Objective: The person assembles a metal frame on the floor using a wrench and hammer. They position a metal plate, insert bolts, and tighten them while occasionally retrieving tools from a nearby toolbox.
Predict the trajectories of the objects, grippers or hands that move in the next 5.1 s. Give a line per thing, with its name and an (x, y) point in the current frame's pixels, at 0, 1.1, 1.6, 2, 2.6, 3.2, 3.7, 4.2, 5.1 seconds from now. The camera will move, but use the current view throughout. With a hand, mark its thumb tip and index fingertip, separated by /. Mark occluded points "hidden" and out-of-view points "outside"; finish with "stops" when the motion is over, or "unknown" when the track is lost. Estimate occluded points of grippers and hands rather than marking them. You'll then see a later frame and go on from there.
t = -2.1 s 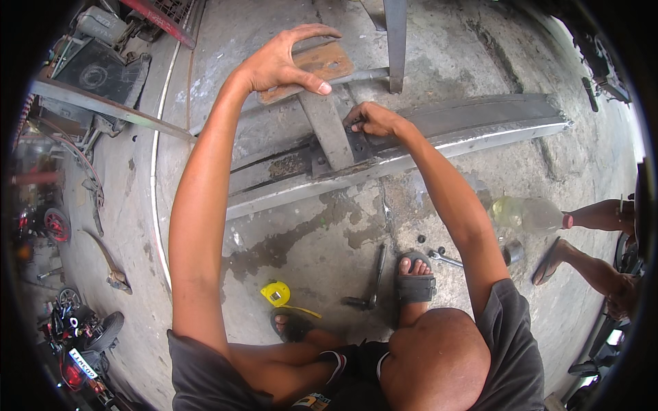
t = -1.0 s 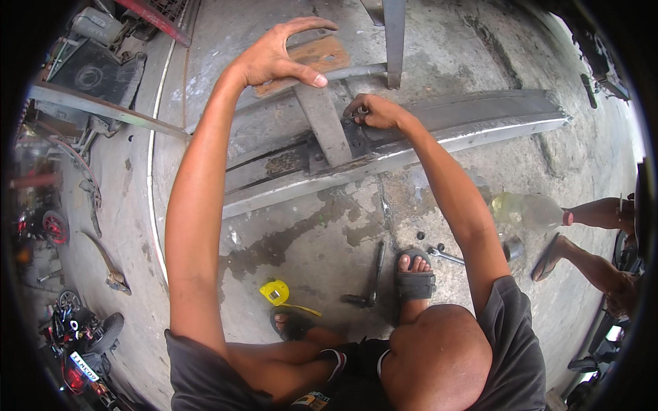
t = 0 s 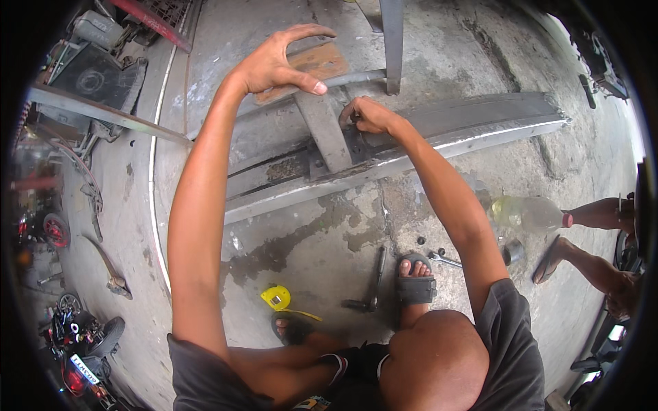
dark-handled ratchet wrench: (378, 277) (378, 277) (378, 277) (378, 277) (373, 279) (385, 129) (359, 126) (360, 108) (351, 133)
black socket: (354, 304) (354, 304) (354, 304) (354, 304) (354, 304) (353, 136) (342, 129) (340, 123) (340, 128)
small dark bolt: (354, 119) (356, 121) (353, 123) (350, 124) (347, 135) stops
left hand: (309, 97)/(324, 35) (309, 97)/(325, 35) (310, 98)/(326, 35) (312, 97)/(326, 35) (317, 88)/(325, 35) (318, 94)/(327, 35) (318, 101)/(327, 40) (314, 90)/(321, 36) (315, 109)/(327, 44)
right hand: (360, 125)/(344, 124) (358, 127)/(347, 129) (344, 133)/(349, 124) (347, 135)/(345, 126) (378, 288)/(372, 283) (392, 135)/(391, 125) (357, 130)/(360, 128) (373, 115)/(359, 104) (364, 144)/(362, 137)

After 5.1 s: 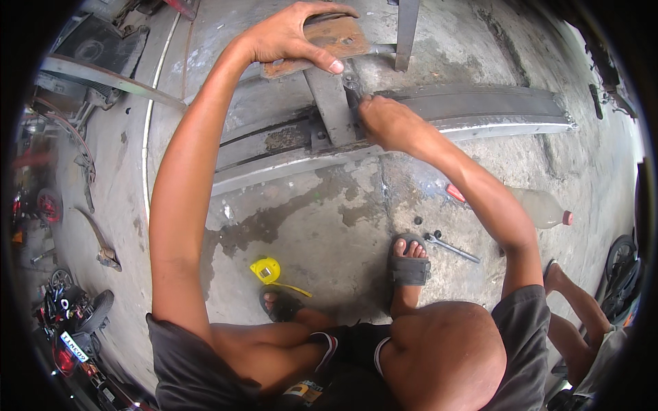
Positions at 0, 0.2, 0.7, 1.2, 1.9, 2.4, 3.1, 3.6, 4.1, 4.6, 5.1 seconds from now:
dark-handled ratchet wrench: (363, 103) (381, 89) (388, 73) (378, 73) (377, 65) (412, 139) (352, 244) (352, 262) (359, 272) (356, 284) (357, 261)
black socket: (352, 97) hidden hidden hidden hidden (383, 159) hidden hidden hidden (301, 209) (342, 236)
left hand: (329, 73)/(345, 12) (337, 77)/(353, 13) (343, 79)/(357, 14) (337, 78)/(352, 12) (329, 77)/(354, 19) (327, 88)/(352, 24) (378, 214)/(385, 174) (340, 240)/(341, 231) (345, 260)/(337, 261) (302, 193)/(298, 210) (361, 236)/(352, 229)
right hand: (373, 117)/(372, 110) (398, 97)/(389, 89) (400, 81)/(396, 76) (379, 88)/(374, 81) (370, 75)/(365, 68) (394, 150)/(396, 142) (347, 251)/(342, 239) (363, 269)/(349, 258) (347, 281)/(363, 271) (348, 293)/(359, 280) (398, 252)/(400, 246)

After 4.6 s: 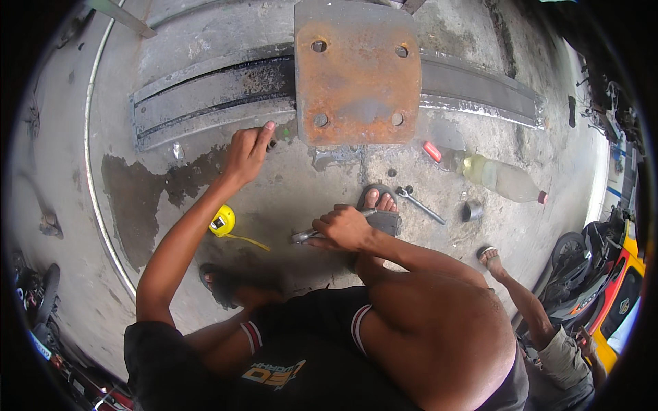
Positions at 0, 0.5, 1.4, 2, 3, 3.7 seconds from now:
dark-handled ratchet wrench: (324, 235) (321, 210) (321, 210) (321, 210) hidden hidden
silver ratchet wrench: (421, 206) (421, 206) (415, 194) (385, 215) (376, 215) (366, 213)
black socket: (270, 144) (319, 178) (337, 168) (344, 190) (334, 188) (322, 193)
left hand: (269, 127)/(260, 148) (330, 182)/(318, 174) (341, 182)/(343, 167) (355, 200)/(355, 186) (342, 196)/(338, 180) (330, 200)/(325, 192)
right hand: (313, 246)/(324, 231) (367, 203)/(369, 196) (398, 190)/(401, 169) (377, 201)/(368, 178) (361, 191)/(351, 169) (348, 194)/(338, 172)

